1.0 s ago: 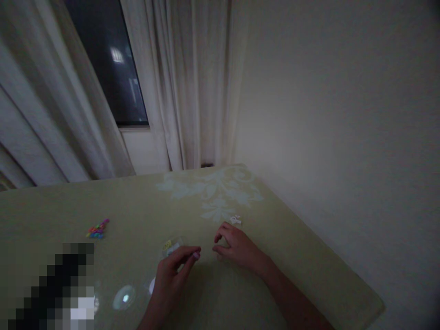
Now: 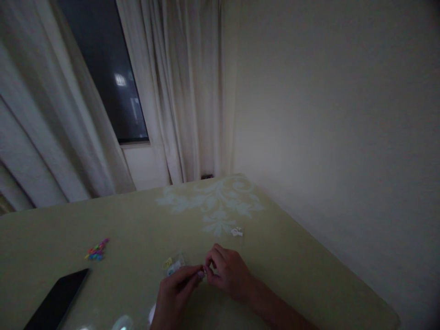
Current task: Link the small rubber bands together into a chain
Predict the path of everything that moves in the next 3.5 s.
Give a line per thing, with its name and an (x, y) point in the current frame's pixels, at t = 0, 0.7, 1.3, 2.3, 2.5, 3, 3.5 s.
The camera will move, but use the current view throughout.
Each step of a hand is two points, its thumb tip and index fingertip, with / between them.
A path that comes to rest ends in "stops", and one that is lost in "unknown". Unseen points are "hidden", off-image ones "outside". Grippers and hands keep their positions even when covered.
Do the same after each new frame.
small clear plastic box: (175, 265) (175, 265) (176, 266) (204, 282) (203, 284) (203, 277) (206, 278)
clear lid with white label: (237, 233) (237, 233) (237, 233) (237, 233) (237, 232) (209, 269) (207, 271)
bunch of small pastel rubber bands: (173, 267) (173, 267) (176, 269) (204, 286) (202, 286) (203, 281) (204, 281)
left hand: (202, 274)/(205, 268) (198, 271)/(199, 265) (182, 267)/(173, 245) (204, 295)/(202, 257) (199, 302)/(199, 257) (200, 288)/(198, 252) (200, 290)/(204, 263)
right hand: (207, 269)/(208, 267) (196, 280)/(199, 270) (198, 266)/(200, 264) (212, 255)/(211, 253) (229, 241)/(231, 220) (210, 288)/(204, 260) (209, 295)/(201, 266)

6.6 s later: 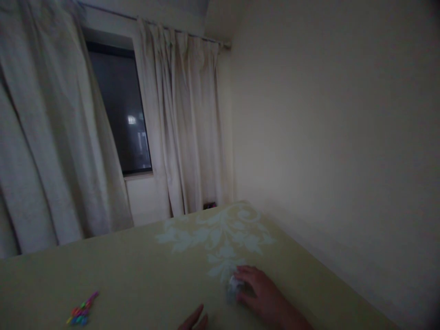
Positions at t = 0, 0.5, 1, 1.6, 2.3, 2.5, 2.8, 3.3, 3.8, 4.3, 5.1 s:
small clear plastic box: (234, 289) (255, 264) (255, 264) (255, 264) (255, 264) (255, 264) (255, 264) (255, 264) (255, 264) (255, 264) outside
clear lid with white label: (236, 280) (255, 256) (255, 256) (255, 256) (255, 256) (255, 256) (255, 256) (255, 256) (255, 256) (255, 256) (201, 317)
bunch of small pastel rubber bands: (234, 292) (255, 267) (255, 267) (255, 267) (255, 267) (255, 267) (255, 267) (255, 267) (255, 267) (255, 267) (216, 327)

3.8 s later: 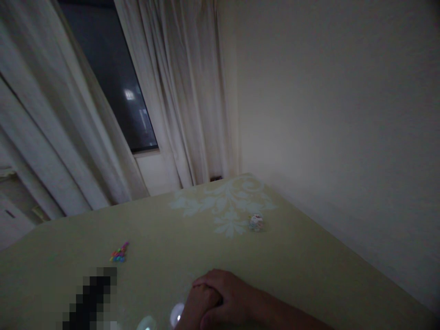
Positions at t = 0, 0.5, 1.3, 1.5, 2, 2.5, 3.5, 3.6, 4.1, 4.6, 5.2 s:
small clear plastic box: (256, 225) (256, 225) (209, 268) (210, 277) (212, 276) (205, 266) hidden hidden (193, 251) (190, 253) (185, 256)
clear lid with white label: (256, 219) (256, 219) (210, 259) (211, 270) (214, 267) (229, 237) (241, 235) stops
bunch of small pastel rubber bands: (256, 226) (256, 226) (222, 266) (210, 280) (212, 280) (205, 270) hidden hidden (211, 269) (211, 275) (220, 270)
left hand: (213, 300)/(223, 294) (220, 302)/(225, 304) (208, 281)/(204, 251) (210, 286)/(206, 254) (216, 287)/(211, 262) (203, 275)/(196, 248) (201, 276)/(216, 255) (201, 276)/(216, 256) (187, 265)/(192, 241) (192, 261)/(182, 240) (190, 260)/(177, 246)
right hand: outside/(192, 286) (202, 309)/(199, 268) (219, 292)/(201, 266) (216, 292)/(206, 259) (219, 298)/(212, 251) (224, 254)/(230, 229) (208, 282)/(209, 255) (208, 282)/(209, 255) (207, 280)/(212, 258) (206, 289)/(204, 258) (205, 300)/(198, 275)

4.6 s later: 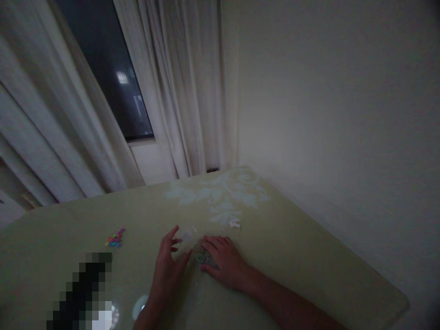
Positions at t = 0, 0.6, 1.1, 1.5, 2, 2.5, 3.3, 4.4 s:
small clear plastic box: (186, 238) (181, 241) (188, 246) (196, 265) (190, 249) (186, 243) stops
bunch of small pastel rubber bands: (206, 258) (214, 254) (220, 250) (225, 247) (219, 251) (219, 251) (212, 258) (210, 261)
left hand: (187, 246)/(178, 227) (185, 245)/(173, 232) (186, 254)/(178, 237) (188, 278)/(189, 247) (185, 259)/(183, 238) (207, 267)/(210, 251) (200, 265)/(202, 252) (211, 279)/(207, 253)
right hand: (200, 270)/(199, 244) (199, 280)/(192, 258) (207, 268)/(200, 257) (223, 266)/(218, 237) (215, 263)/(212, 244) (223, 257)/(220, 244) (216, 277)/(210, 245) (213, 263)/(207, 244)

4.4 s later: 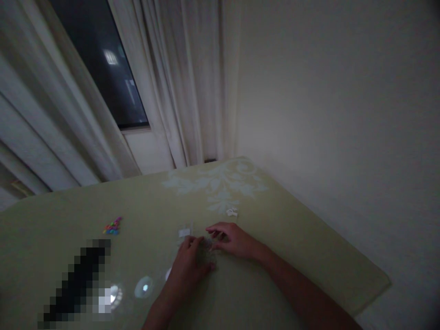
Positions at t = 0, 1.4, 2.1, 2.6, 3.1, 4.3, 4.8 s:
left hand: (209, 264)/(205, 240) (207, 258)/(209, 241) (198, 239)/(202, 230) (197, 243)/(204, 233) (197, 255)/(200, 243) (199, 261)/(201, 239) (205, 247)/(209, 244)
right hand: (211, 249)/(206, 231) (210, 255)/(203, 240) (208, 234)/(203, 230) (209, 270)/(204, 228) (204, 260)/(197, 241) (210, 264)/(207, 244) (210, 245)/(208, 244)

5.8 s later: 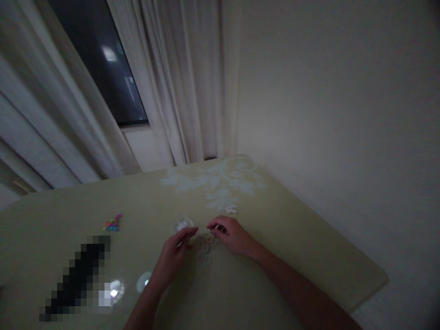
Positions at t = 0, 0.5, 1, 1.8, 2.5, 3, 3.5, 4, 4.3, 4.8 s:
left hand: (192, 236)/(198, 231) (201, 243)/(207, 237) (199, 236)/(203, 227) (179, 238)/(184, 239) (198, 242)/(203, 242) (196, 235)/(199, 233) (198, 236)/(200, 233) (199, 236)/(201, 231) (200, 236)/(201, 232) (204, 238)/(202, 235)
right hand: (212, 232)/(207, 230) (206, 248)/(204, 243) (209, 229)/(203, 229) (212, 233)/(207, 233) (207, 236)/(205, 237) stops

